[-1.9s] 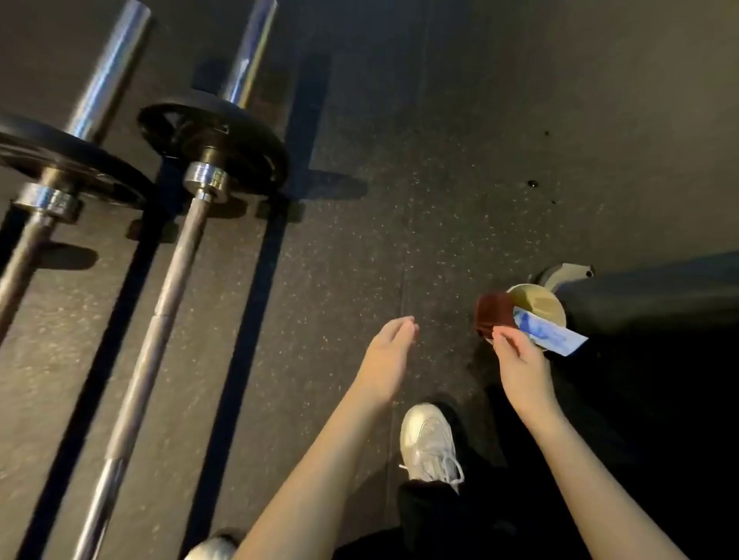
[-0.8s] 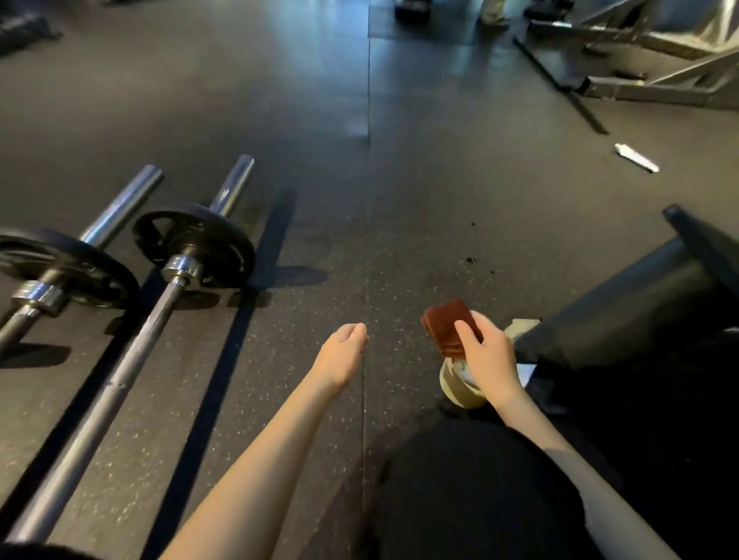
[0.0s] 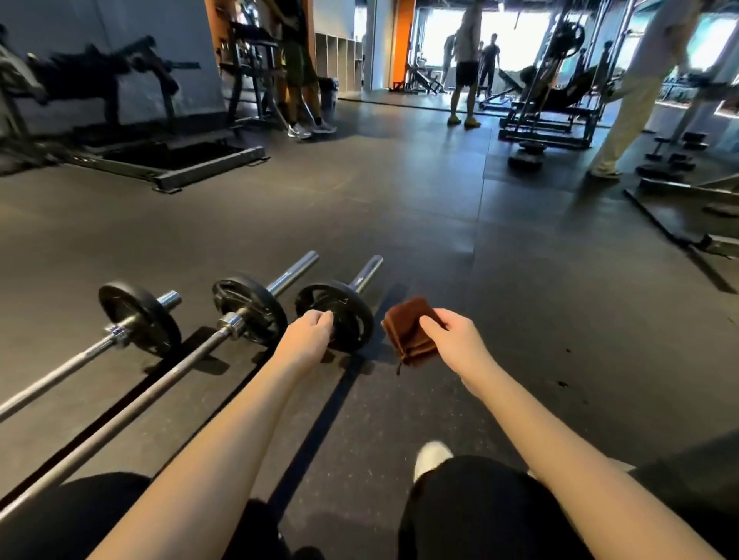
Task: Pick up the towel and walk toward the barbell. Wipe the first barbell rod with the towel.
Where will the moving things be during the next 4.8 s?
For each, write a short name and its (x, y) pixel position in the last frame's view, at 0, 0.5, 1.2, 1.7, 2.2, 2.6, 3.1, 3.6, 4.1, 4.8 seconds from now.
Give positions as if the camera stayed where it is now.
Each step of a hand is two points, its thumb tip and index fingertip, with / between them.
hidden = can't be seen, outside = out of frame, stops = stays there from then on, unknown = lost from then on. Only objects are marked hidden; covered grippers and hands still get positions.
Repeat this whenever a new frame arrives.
brown folded towel: (411, 330) (390, 293) (370, 263) (357, 280) (346, 292) (346, 292) (349, 294) (360, 284) (354, 292) (362, 281)
left hand: (327, 308)/(328, 314) (340, 295)/(338, 298) (342, 274)/(335, 277) (337, 278)/(320, 272) (335, 278)/(321, 272) (330, 280)/(315, 274) (330, 280)/(313, 275) (345, 280)/(327, 274) (345, 280)/(330, 274) (352, 290)/(343, 280)
right hand: (424, 316)/(417, 315) (393, 279)/(390, 282) (370, 253)/(370, 253) (360, 272)/(357, 270) (342, 295)/(336, 287) (342, 300)/(335, 296) (349, 292)/(342, 291) (359, 284)/(354, 280) (355, 291)/(350, 290) (362, 279)/(357, 278)

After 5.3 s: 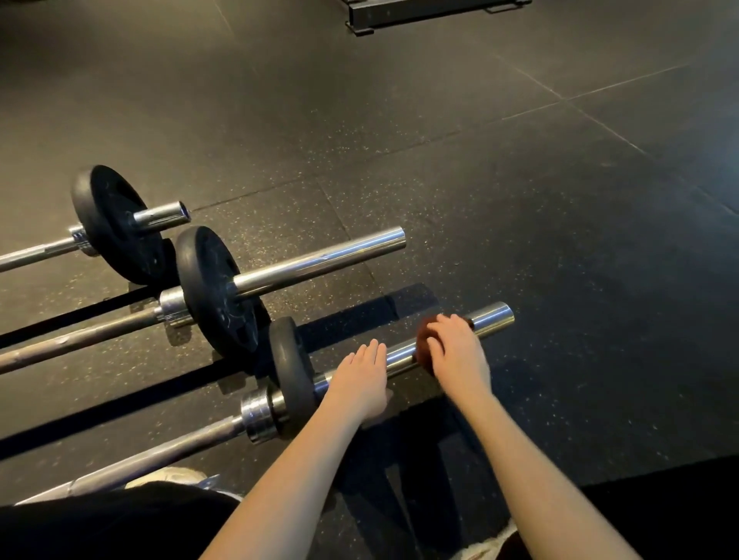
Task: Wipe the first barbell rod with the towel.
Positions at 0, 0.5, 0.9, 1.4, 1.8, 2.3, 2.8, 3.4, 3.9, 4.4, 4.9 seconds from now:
brown folded towel: (434, 341) (471, 328) (481, 324) (470, 330) (471, 331) (464, 331) (479, 321) (468, 325) (468, 327) (462, 327) (409, 345)
left hand: (390, 385)/(386, 335) (410, 368)/(396, 325) (423, 361)/(406, 322) (426, 361)/(407, 322) (425, 360)/(408, 322) (426, 358)/(408, 322) (426, 357)/(409, 321) (427, 357)/(408, 321) (422, 355)/(409, 322) (398, 387)/(394, 341) (371, 386)/(361, 344)
right hand: (433, 335)/(431, 319) (470, 318)/(472, 302) (482, 313)/(488, 297) (459, 318)/(471, 303) (472, 321)/(473, 305) (464, 329)/(457, 313) (473, 316)/(473, 299) (462, 335)/(466, 308) (466, 320)/(463, 302) (448, 330)/(456, 307) (403, 351)/(400, 321)

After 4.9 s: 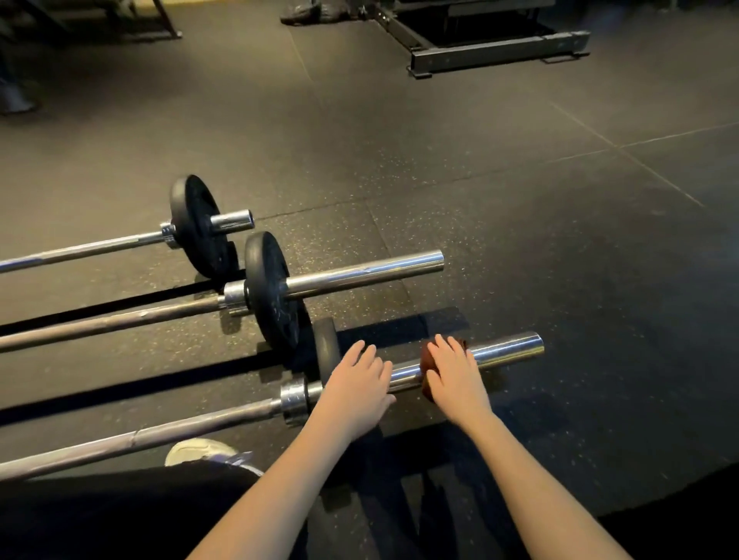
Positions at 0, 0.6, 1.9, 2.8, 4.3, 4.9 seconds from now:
brown folded towel: (436, 358) (443, 354) (377, 376) (436, 356) (508, 338) (504, 346)
left hand: (398, 387)/(392, 348) (357, 362)/(348, 330) (337, 359)/(326, 324) (374, 383)/(359, 346) (439, 377)/(428, 339) (445, 379)/(431, 339)
right hand: (430, 363)/(430, 335) (431, 365)/(440, 339) (377, 374)/(373, 353) (425, 368)/(429, 344) (501, 346)/(505, 326) (504, 334)/(506, 323)

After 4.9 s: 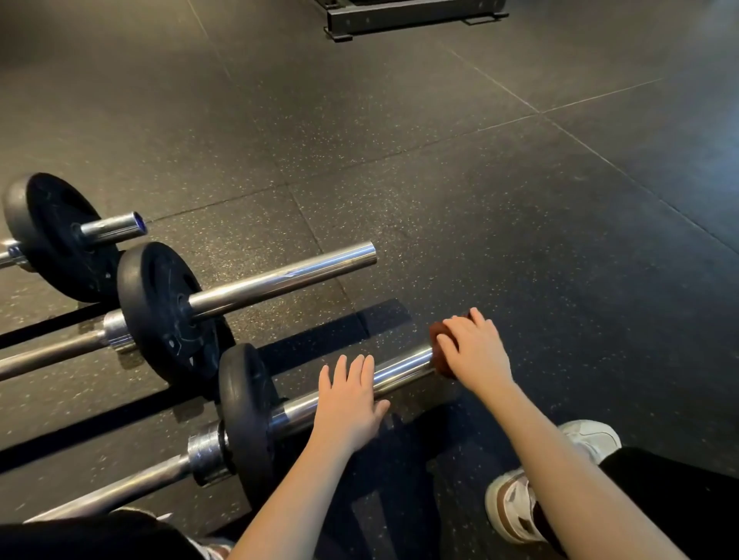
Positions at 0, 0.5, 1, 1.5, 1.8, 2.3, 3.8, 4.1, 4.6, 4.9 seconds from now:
brown folded towel: (447, 344) (444, 348) (449, 372) (452, 378) (400, 399) (389, 393) (312, 468) (337, 467) (350, 455) (371, 422)
left hand: (386, 392)/(368, 348) (387, 400)/(370, 357) (396, 424)/(382, 374) (366, 448)/(364, 395) (337, 453)/(336, 402) (265, 428)/(243, 380) (269, 482)/(248, 429) (273, 480)/(248, 430) (274, 449)/(253, 402) (289, 427)/(268, 384)
right hand: (445, 332)/(447, 317) (438, 348)/(440, 329) (450, 367)/(450, 345) (452, 371)/(453, 352) (397, 385)/(394, 369) (388, 385)/(388, 361) (305, 482)/(296, 441) (333, 460)/(328, 432) (346, 454)/(338, 421) (356, 447)/(348, 410)

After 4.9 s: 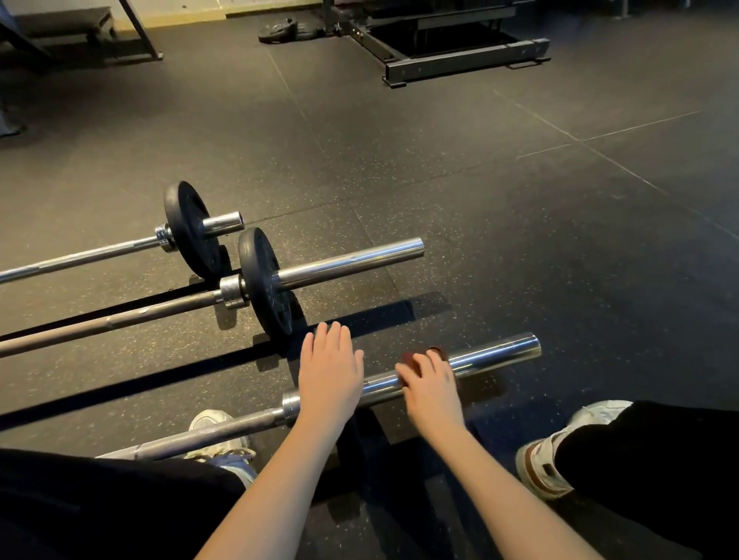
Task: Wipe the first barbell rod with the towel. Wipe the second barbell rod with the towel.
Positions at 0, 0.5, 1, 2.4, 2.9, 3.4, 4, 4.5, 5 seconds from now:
brown folded towel: (418, 365) (450, 367) (507, 352) (477, 362) (481, 365) (454, 362) (413, 385) (384, 403) (336, 391)
left hand: (360, 345)/(344, 317) (415, 377)/(410, 343) (437, 401)/(424, 354) (440, 393)/(428, 349) (417, 388)/(423, 355) (368, 351)/(372, 331) (343, 350)/(337, 322) (330, 367)/(330, 333) (273, 411)/(280, 384)
right hand: (405, 383)/(399, 355) (449, 360)/(448, 340) (503, 351)/(507, 335) (474, 348)/(477, 340) (480, 353)/(485, 343) (443, 359)/(449, 350) (413, 372)/(415, 353) (381, 390)/(379, 379) (341, 373)/(332, 355)

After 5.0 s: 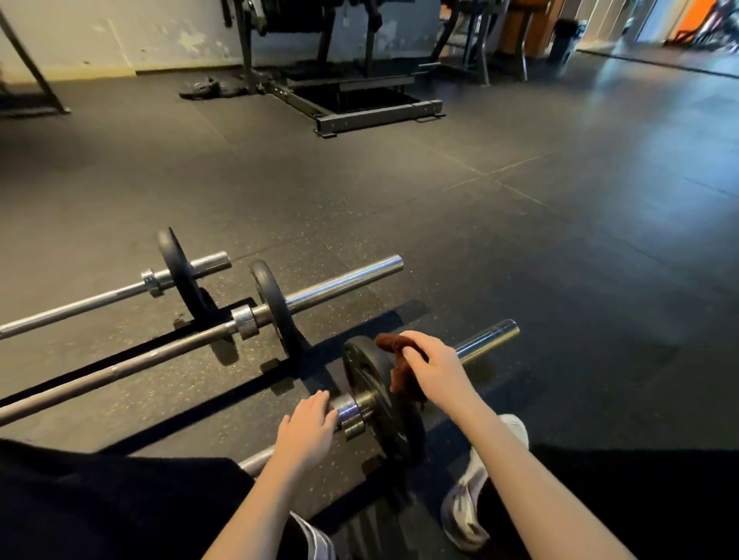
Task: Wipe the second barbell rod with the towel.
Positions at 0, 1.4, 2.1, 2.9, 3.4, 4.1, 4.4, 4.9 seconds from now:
brown folded towel: (403, 363) (332, 402) (301, 426) (285, 437) (241, 472) (297, 434) (306, 440) (275, 453)
left hand: (333, 407)/(326, 386) (300, 438)/(297, 417) (214, 492)/(209, 462) (196, 503)/(199, 470) (207, 493)/(207, 459) (221, 487)/(222, 458) stops
right hand: (405, 347)/(392, 336) (323, 422)/(321, 410) (288, 440)/(287, 435) (266, 459)/(270, 441) (234, 479)/(242, 444) (282, 448)/(290, 430) (296, 456)/(307, 416) (272, 431)/(286, 420)

